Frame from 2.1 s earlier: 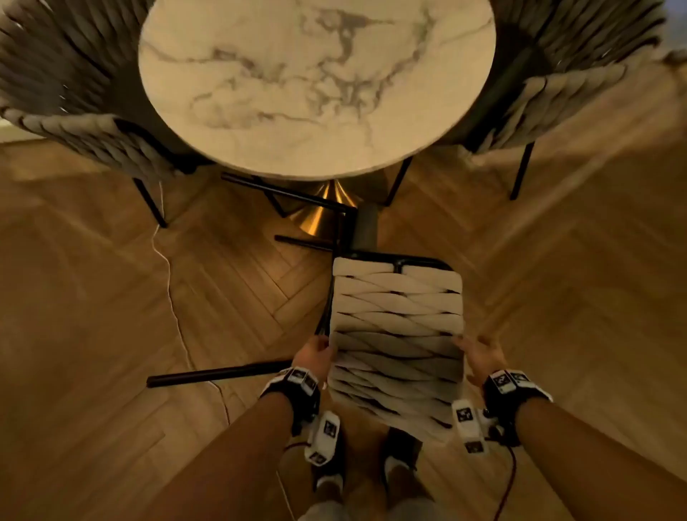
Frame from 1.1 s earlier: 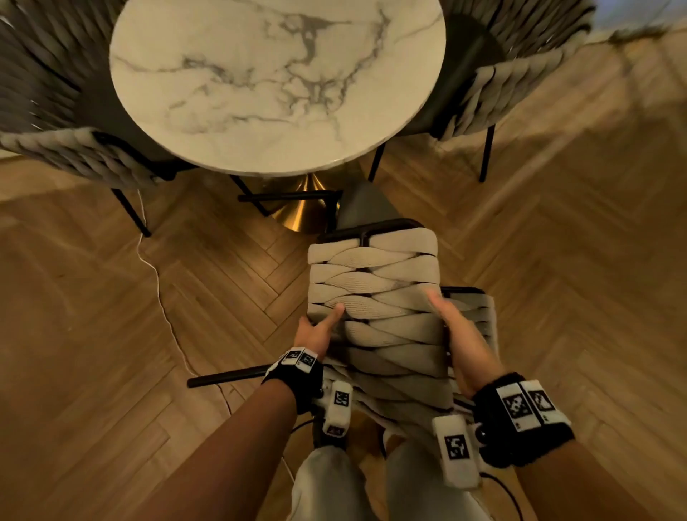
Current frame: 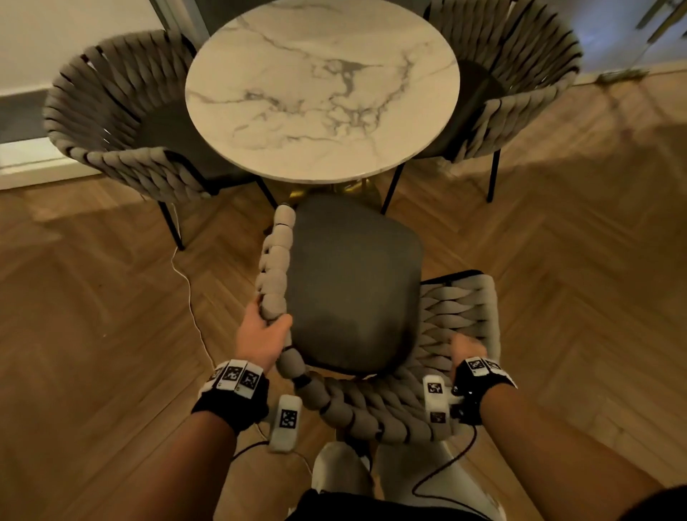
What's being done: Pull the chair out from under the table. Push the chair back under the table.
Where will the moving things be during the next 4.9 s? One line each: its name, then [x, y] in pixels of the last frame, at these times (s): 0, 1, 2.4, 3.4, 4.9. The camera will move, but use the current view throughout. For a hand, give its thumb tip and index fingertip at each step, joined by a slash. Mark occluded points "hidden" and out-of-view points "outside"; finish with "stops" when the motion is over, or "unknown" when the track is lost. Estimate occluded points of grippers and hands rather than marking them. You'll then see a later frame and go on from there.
gray woven armchair: [363, 322] [343, 326] [354, 266] [356, 248] [354, 249]
left hand: [290, 317]/[268, 295] [256, 382]/[230, 366] [259, 274]/[247, 282] [266, 252]/[247, 259] [270, 263]/[260, 272]
right hand: [441, 333]/[442, 345] [457, 345]/[469, 347] [460, 267]/[478, 268] [454, 238]/[472, 240] [462, 242]/[478, 246]

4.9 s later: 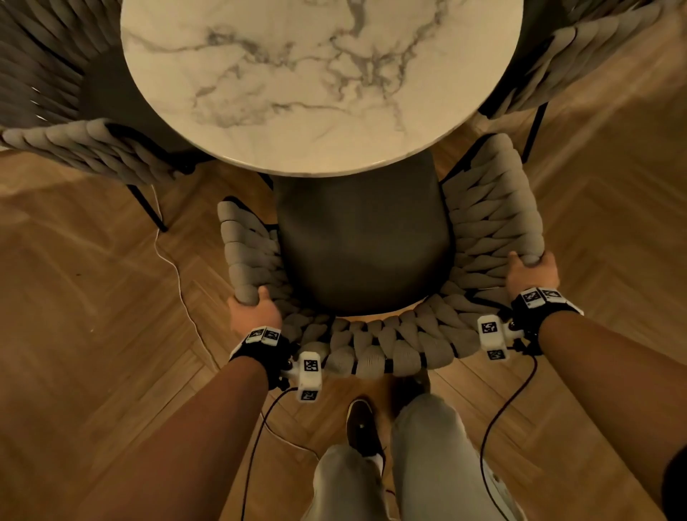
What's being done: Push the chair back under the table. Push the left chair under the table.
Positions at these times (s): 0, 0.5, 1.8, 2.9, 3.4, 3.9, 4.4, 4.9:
gray woven armchair: [84, 88] [84, 88] [84, 88] [75, 71] [69, 57] [62, 55] [53, 60] [46, 54]
left hand: [261, 287]/[248, 296] [260, 288]/[244, 297] [207, 268]/[217, 271] [42, 127]/[44, 133] [39, 112]/[44, 124] [39, 114]/[45, 125] [46, 127]/[48, 132] [46, 127]/[46, 133]
right hand: [515, 252]/[535, 254] [515, 252]/[537, 255] [495, 250]/[519, 264] [77, 138]/[97, 125] [84, 129]/[95, 120] [81, 130]/[111, 121] [84, 139]/[110, 133] [95, 146]/[107, 134]

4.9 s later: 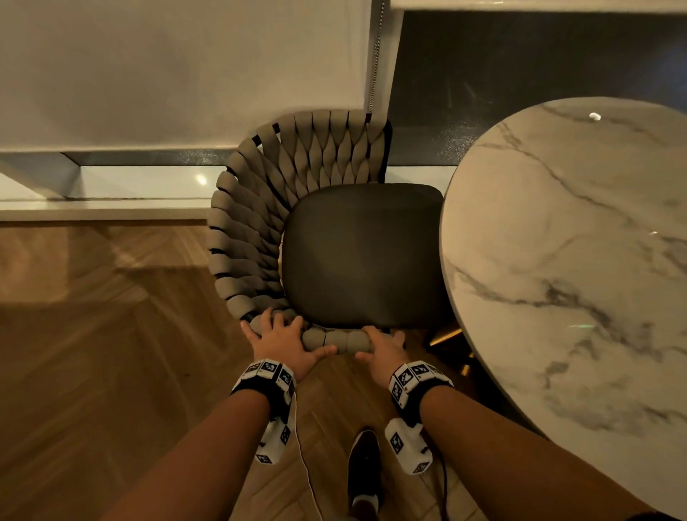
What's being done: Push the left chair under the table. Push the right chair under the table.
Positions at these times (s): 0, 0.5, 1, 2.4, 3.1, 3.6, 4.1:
left hand: [335, 344]/[303, 323] [332, 326]/[301, 308] [332, 328]/[301, 309] [336, 341]/[303, 319] [316, 347]/[302, 317] unknown
right hand: [358, 354]/[361, 331] [353, 337]/[356, 322] [352, 338]/[363, 326] [356, 352]/[366, 336] [381, 363]/[381, 332] unknown

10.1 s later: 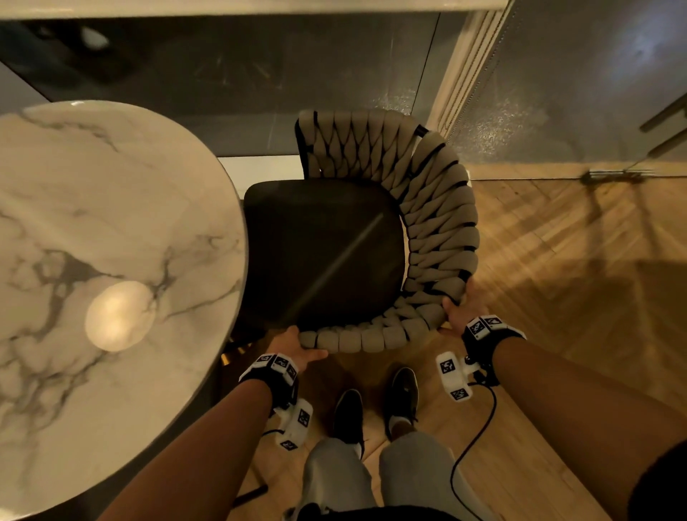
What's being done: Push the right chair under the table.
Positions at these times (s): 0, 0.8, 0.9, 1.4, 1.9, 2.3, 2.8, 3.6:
gray woven armchair: [360, 238] [358, 242] [357, 243] [356, 245] [359, 240] [357, 239] [357, 250] [351, 257]
left hand: [325, 353]/[303, 339] [323, 353]/[299, 344] [323, 354]/[300, 345] [315, 352]/[300, 340] [309, 345]/[299, 342] [310, 342]/[297, 341] [307, 352]/[295, 353] [295, 363]/[290, 346]
right hand: [441, 297]/[456, 285] [442, 301]/[459, 277] [442, 303]/[460, 279] [409, 313]/[426, 287] [368, 350]/[375, 327] [368, 344]/[376, 324] [365, 358]/[370, 336] [364, 354]/[372, 336]

